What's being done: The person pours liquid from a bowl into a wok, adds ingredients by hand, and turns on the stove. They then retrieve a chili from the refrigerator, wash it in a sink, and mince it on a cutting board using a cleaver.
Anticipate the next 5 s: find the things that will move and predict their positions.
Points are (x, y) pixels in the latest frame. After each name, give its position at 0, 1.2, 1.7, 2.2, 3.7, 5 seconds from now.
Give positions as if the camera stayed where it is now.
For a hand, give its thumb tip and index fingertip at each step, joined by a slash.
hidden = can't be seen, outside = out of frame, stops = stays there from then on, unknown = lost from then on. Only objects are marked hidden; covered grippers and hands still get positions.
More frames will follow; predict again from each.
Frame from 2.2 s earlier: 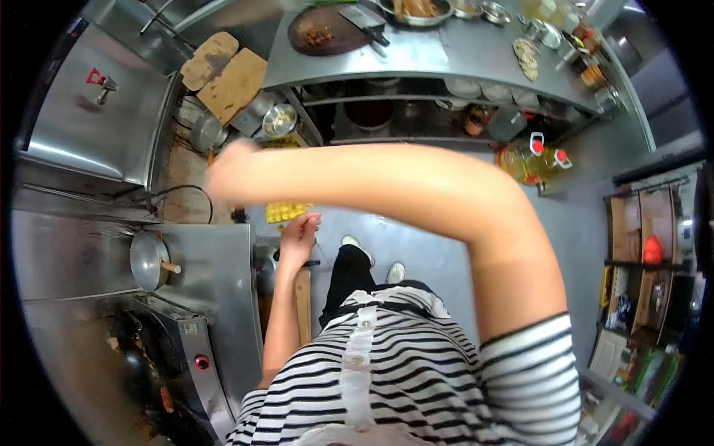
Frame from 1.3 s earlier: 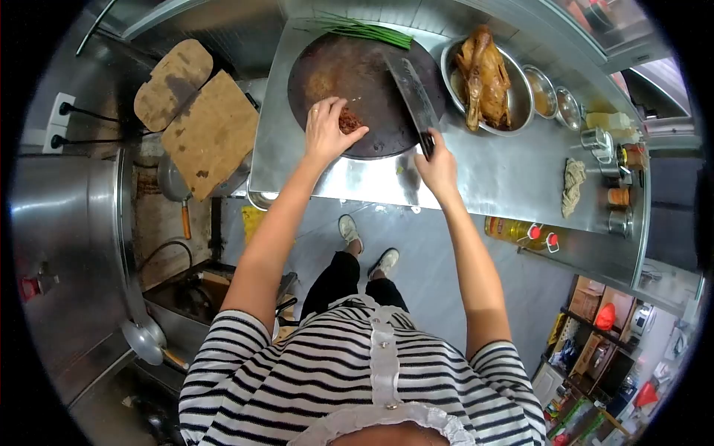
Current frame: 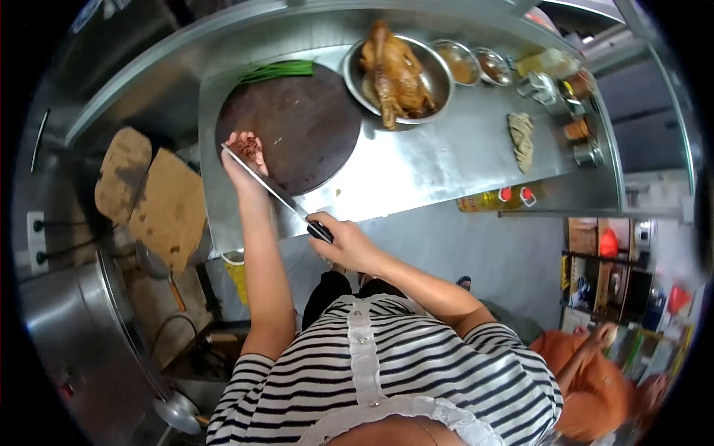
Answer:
cleaver with black handle: (273, 190) (309, 142) (309, 142) (309, 142) hidden hidden
handful of brown spices: (248, 146) (376, 155) (439, 178) (443, 273) outside outside
small steel sauce bowl: (456, 64) (456, 64) (460, 70) (477, 106) outside outside
left hand: (227, 143)/(235, 136) (255, 185)/(256, 168) (300, 231)/(296, 210) (314, 307)/(304, 290) outside outside
right hand: (315, 241)/(312, 220) (475, 94)/(470, 98) (476, 85)/(474, 87) (499, 123)/(500, 117) outside outside

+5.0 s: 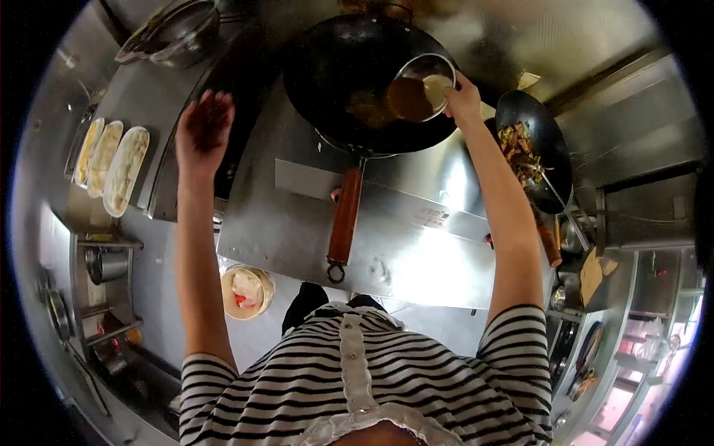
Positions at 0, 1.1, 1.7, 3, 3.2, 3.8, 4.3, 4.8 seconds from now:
small steel sauce bowl: (424, 87) (437, 47) (444, 68) (449, 278) (441, 271) (438, 264) stops
red and black stove knob: (336, 195) (336, 195) (336, 195) (350, 201) (342, 194) (341, 194) (341, 194) hidden
left hand: (193, 108)/(209, 95) (376, 38)/(378, 39) (300, 154)/(299, 152) (357, 212)/(335, 202) (345, 192)/(328, 193) (350, 258)/(336, 268) (424, 331)/(415, 333) (476, 356)/(470, 354)
right hand: (447, 88)/(453, 68) (456, 65)/(456, 38) (464, 89)/(471, 84) (461, 304)/(467, 293) (455, 297)/(461, 288) (426, 356)/(421, 352) (402, 404)/(398, 402) (394, 425)/(390, 423)

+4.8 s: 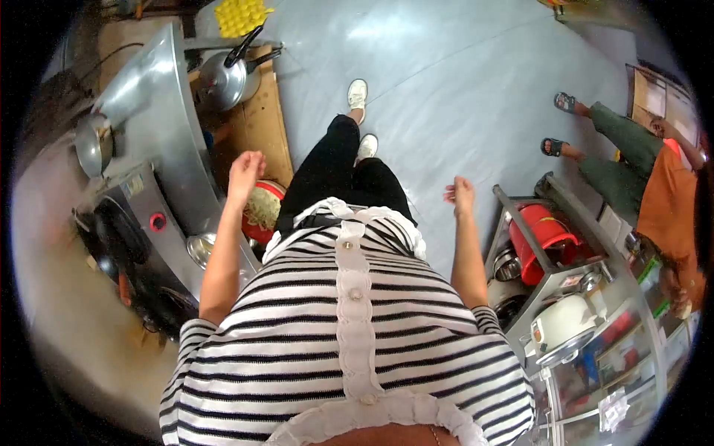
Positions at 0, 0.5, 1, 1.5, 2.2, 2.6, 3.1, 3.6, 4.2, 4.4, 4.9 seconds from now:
left hand: (258, 151)/(263, 159) outside outside unknown
right hand: (457, 177)/(453, 178) (476, 222)/(471, 223) (594, 137)/(590, 137) (614, 122)/(610, 122) unknown

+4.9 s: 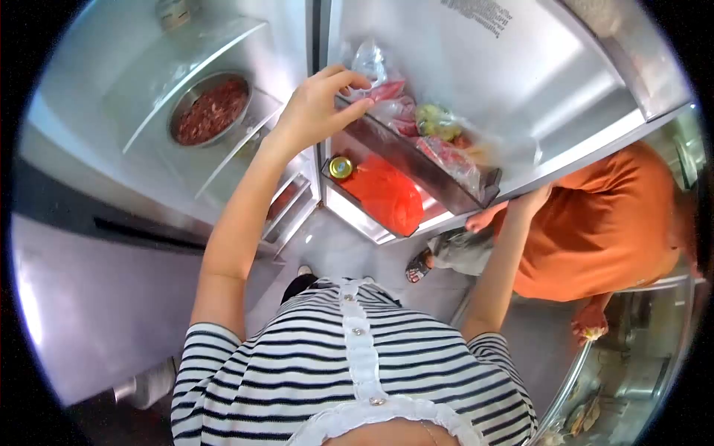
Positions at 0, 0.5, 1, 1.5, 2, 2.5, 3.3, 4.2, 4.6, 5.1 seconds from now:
dark gray refrigerator door: (480, 117) (476, 119) (476, 119) (476, 119) (476, 119) (476, 119) (476, 119) (488, 119) (485, 131) (234, 87)
clear plastic bag of chilies: (374, 78) (365, 67) (357, 80) (383, 85) (379, 86) (385, 88) (379, 81) (379, 81) (379, 81) hidden
bunch of fresh red chilies: hidden hidden hidden hidden (385, 87) (410, 76) (419, 52) (300, 97) (255, 229) (327, 411)
left hand: (364, 99)/(362, 85) (351, 22)/(354, 28) (389, 97)/(396, 97) (379, 96)/(375, 81) (376, 94)/(375, 74) (375, 93)/(369, 80) (388, 50)/(389, 49) (308, 81)/(321, 78) (260, 223)/(276, 215) (345, 409)/(357, 398)
right hand: (548, 169)/(543, 159) (431, 108)/(427, 97) (395, 69)/(389, 69) (402, 105)/(400, 93) (396, 96)/(392, 89) (420, 86)/(419, 84) (422, 66)/(426, 70) (609, 170)/(600, 153) (591, 212)/(572, 177) (498, 286)/(513, 267)

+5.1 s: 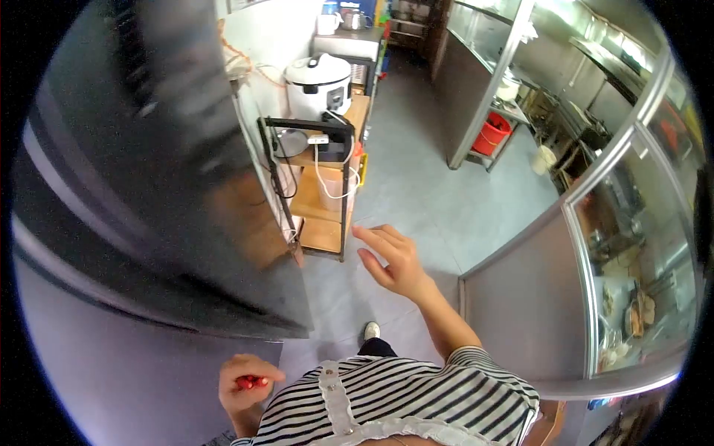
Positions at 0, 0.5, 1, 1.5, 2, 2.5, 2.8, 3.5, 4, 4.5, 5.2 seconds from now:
bunch of fresh red chilies: (251, 382) (431, 196) (460, 138) (532, 124) (534, 124) (563, 116) (554, 115) (536, 97) (535, 98) (529, 94) (526, 95)
left hand: (265, 380)/(275, 371) (432, 187)/(438, 186) (462, 129)/(465, 131) (534, 122)/(536, 126) (536, 122)/(537, 125) (565, 115)/(566, 118) (556, 114)/(556, 116) (537, 96)/(537, 97) (536, 96)/(536, 98) (530, 92)/(530, 94) (526, 94)/(526, 95)
right hand: (365, 251)/(358, 228) (502, 230)/(504, 221) (491, 182)/(490, 181) (517, 214)/(514, 218) (549, 166)/(547, 169) (561, 192)/(560, 194) (566, 167)/(565, 169) (550, 138)/(549, 139) (540, 118)/(539, 119) stops

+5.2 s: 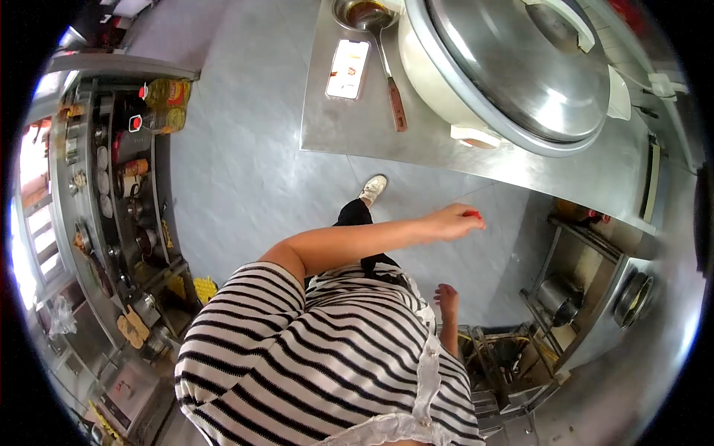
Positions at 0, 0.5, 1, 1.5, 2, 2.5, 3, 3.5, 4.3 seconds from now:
bunch of fresh red chilies: (471, 215) (517, 270) (524, 376) (551, 384) (539, 411) (533, 409) (535, 402) (531, 406) (523, 413)
left hand: (481, 223)/(481, 230) (523, 281)/(519, 282) (525, 379)/(520, 378) (551, 387)/(547, 387) (536, 416)/(535, 414) (529, 412)/(530, 410) (531, 406)/(532, 402) (517, 413)/(514, 414) (532, 410)/(531, 409)
right hand: (440, 286)/(437, 285) (438, 306)/(435, 303) (440, 347)/(437, 344) (491, 371)/(489, 367) (515, 405)/(514, 402) (523, 419)/(523, 417) stops

